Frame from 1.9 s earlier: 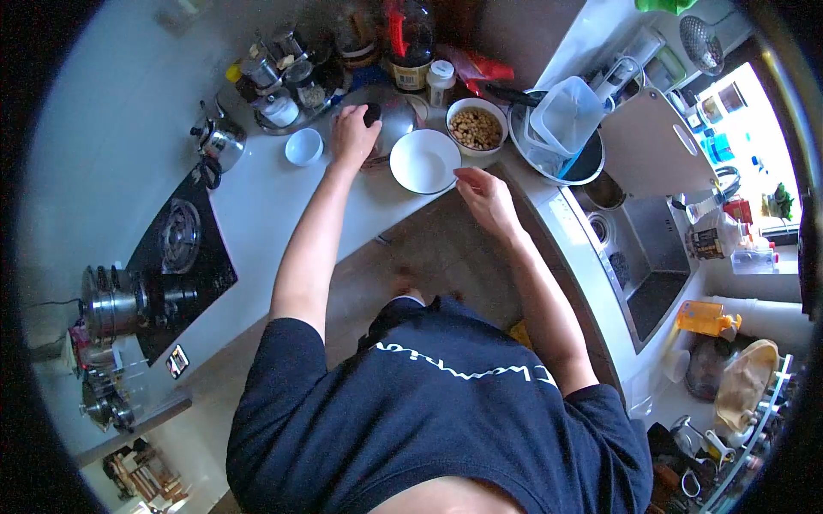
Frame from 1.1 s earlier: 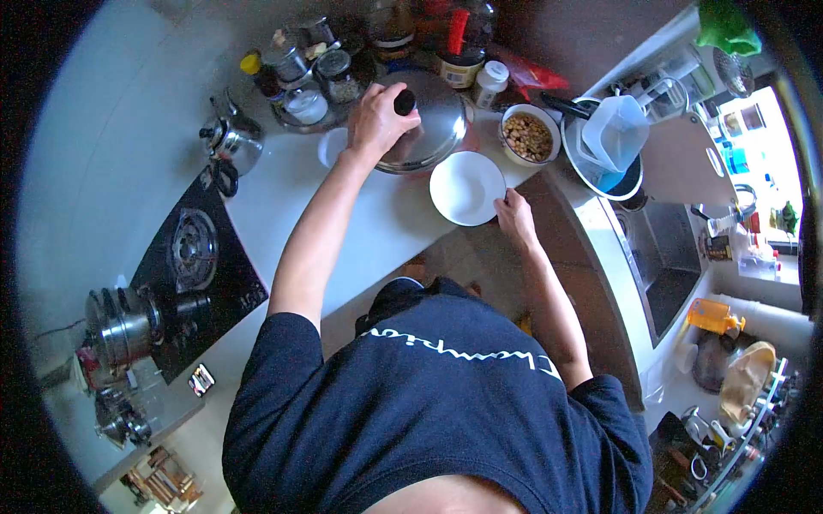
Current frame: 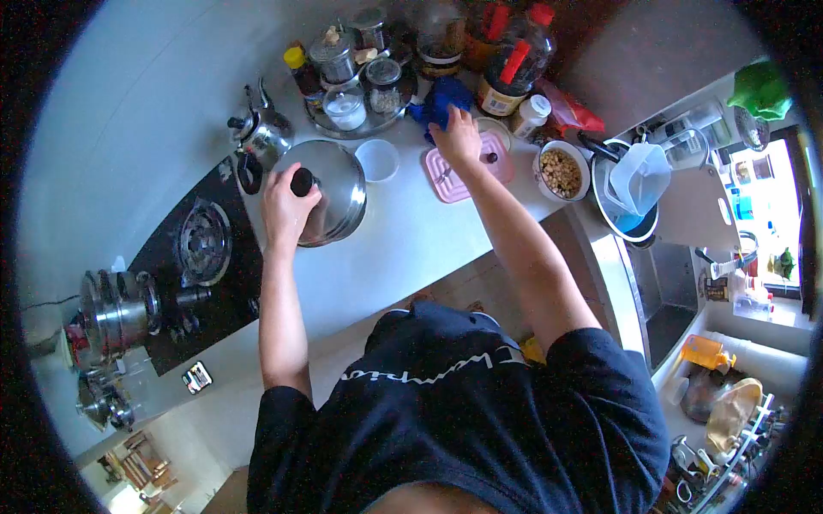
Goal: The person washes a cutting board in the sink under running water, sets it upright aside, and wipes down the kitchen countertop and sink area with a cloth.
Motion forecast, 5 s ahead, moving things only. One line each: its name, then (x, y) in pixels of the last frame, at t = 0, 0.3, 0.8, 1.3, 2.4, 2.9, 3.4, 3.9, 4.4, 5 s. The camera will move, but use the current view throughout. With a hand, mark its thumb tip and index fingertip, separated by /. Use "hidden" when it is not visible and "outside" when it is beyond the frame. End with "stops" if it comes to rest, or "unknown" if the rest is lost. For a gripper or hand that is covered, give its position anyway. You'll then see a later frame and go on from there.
steel pot lid with black knob: (321, 193) (327, 193) (331, 198) stops
blue cloth: (444, 103) (441, 105) (429, 170) (423, 242) (516, 210) (521, 202) (629, 283) (641, 311) (647, 376) (660, 368)
left hand: (313, 184)/(298, 160) (318, 182)/(305, 160) (322, 184)/(308, 164) (333, 187)/(318, 164) (453, 193)/(452, 179) (442, 166)/(439, 160) (544, 231)/(544, 227) (604, 318)/(604, 315) (610, 337)/(610, 334) (632, 346)/(630, 343)
right hand: (430, 121)/(448, 103) (439, 116)/(454, 100) (439, 207)/(441, 170) (432, 280)/(418, 254) (501, 245)/(517, 208) (521, 227)/(523, 203) (615, 297)/(638, 276) (629, 307)/(643, 295) (644, 364)/(658, 366) (660, 362)/(671, 366)

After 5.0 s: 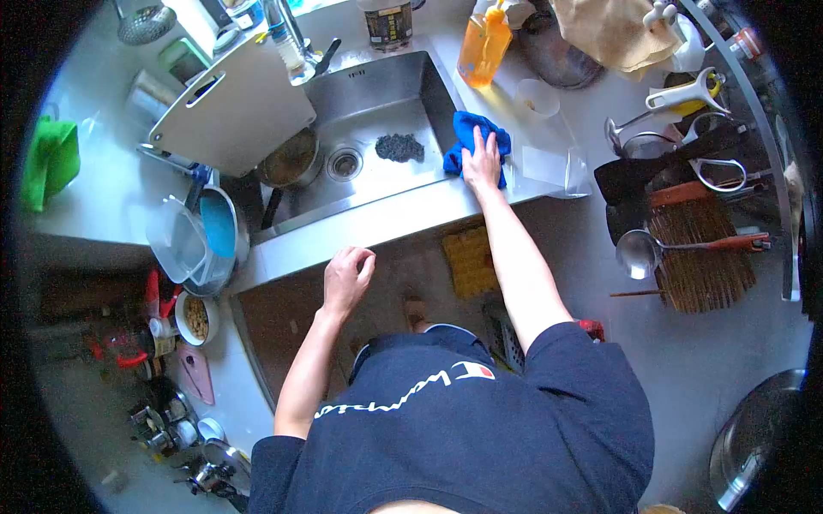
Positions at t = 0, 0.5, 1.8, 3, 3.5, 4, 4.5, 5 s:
blue cloth: (476, 144) (479, 111) (503, 140) (551, 136) (499, 96) (482, 130) (488, 148) (473, 116)
translucent plastic cup with food scrap: (536, 99) (536, 99) (536, 99) (548, 70) (549, 94) (541, 104) stops
clear plastic bag: (553, 167) (553, 167) (584, 150) (575, 112) (571, 136) (563, 139) (547, 136) (547, 136)
left hand: (371, 255)/(369, 255) (359, 235)/(357, 235) (568, 150)/(568, 148) (560, 95)/(552, 91) (556, 118)/(545, 112) (539, 137)/(534, 128) (533, 121)/(531, 97) (499, 49)/(470, 13)
right hand: (462, 146)/(479, 123) (467, 114)/(475, 89) (492, 159)/(505, 133) (531, 123)/(545, 108) (486, 116)/(501, 93) (465, 158)/(481, 133) (465, 152)/(483, 123) (454, 125)/(476, 103)

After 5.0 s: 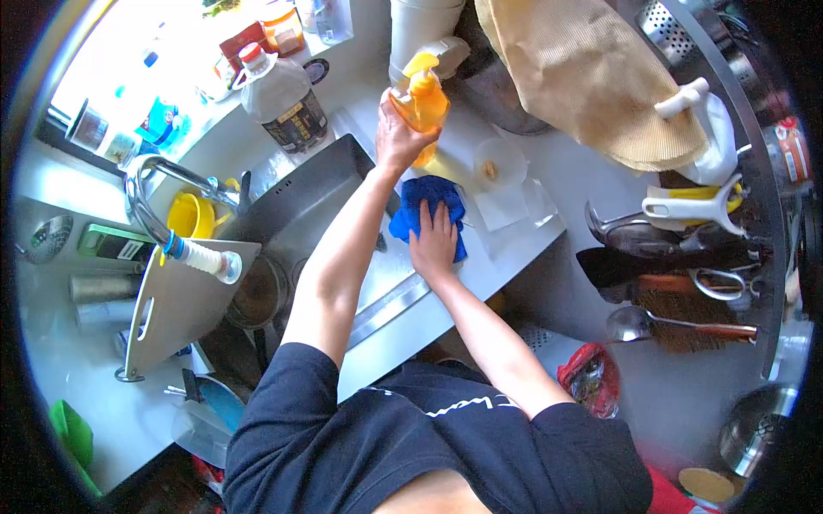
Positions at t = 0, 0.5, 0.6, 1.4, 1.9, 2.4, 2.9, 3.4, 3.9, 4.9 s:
blue cloth: (428, 213) (396, 166) (390, 154) (376, 143) (369, 130) (277, 153) (266, 174) (325, 137) (398, 168) (409, 188)
orange dish soap bottle: (423, 109) (467, 100) (468, 100) (456, 110) stops
large clear jug with red cap and dark label: (285, 103) (285, 103) (285, 103) (285, 103) (287, 100) (257, 78) (265, 99) (289, 81) (360, 69) (366, 64)
left hand: (438, 126)/(388, 85) (473, 120)/(430, 75) (474, 125)/(425, 73) (292, 87)/(226, 93) (251, 40)/(239, 46) (220, 3)/(213, 6) (218, 13)/(212, 16) (248, 12)/(242, 16) (350, 7)/(337, 7) (369, 203)/(350, 180)
right hand: (411, 230)/(427, 197) (376, 190)/(397, 154) (372, 178)/(386, 142) (370, 166)/(368, 131) (356, 145)/(361, 116) (270, 171)/(262, 147) (266, 193)/(251, 178) (326, 140)/(317, 132) (400, 202)/(395, 170) (412, 214)/(401, 187)

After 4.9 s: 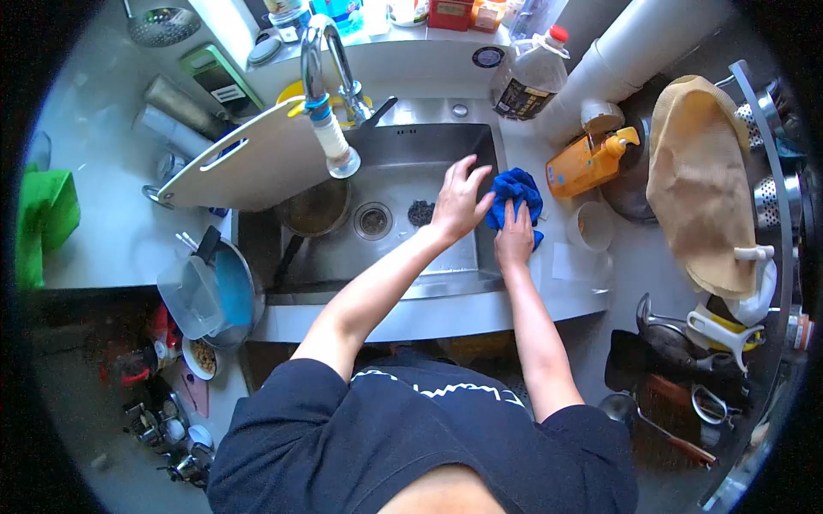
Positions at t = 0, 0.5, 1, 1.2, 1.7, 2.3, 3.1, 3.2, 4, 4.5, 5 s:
blue cloth: (516, 200) (444, 118) (402, 126) (395, 175) (369, 121) (373, 165) (484, 290) (493, 269) (515, 150) (513, 170) (513, 170)
left hand: (491, 191)/(488, 164) (384, 246)/(378, 227) (386, 241)/(381, 222) (382, 248)/(377, 229) (370, 254)/(365, 236) (363, 259)/(359, 242) (360, 264)/(362, 253) (363, 271)/(365, 258) (414, 261)/(409, 245) (389, 211)/(398, 199) (313, 310)/(308, 293)
right hand: (505, 223)/(511, 195) (446, 131)/(449, 103) (392, 137)/(380, 124) (407, 176)/(396, 159) (371, 140)/(360, 120) (388, 156)/(375, 142) (487, 310)/(488, 282) (505, 288)/(513, 263) (506, 166)/(518, 145) (399, 195)/(384, 200) (356, 253)/(356, 232)

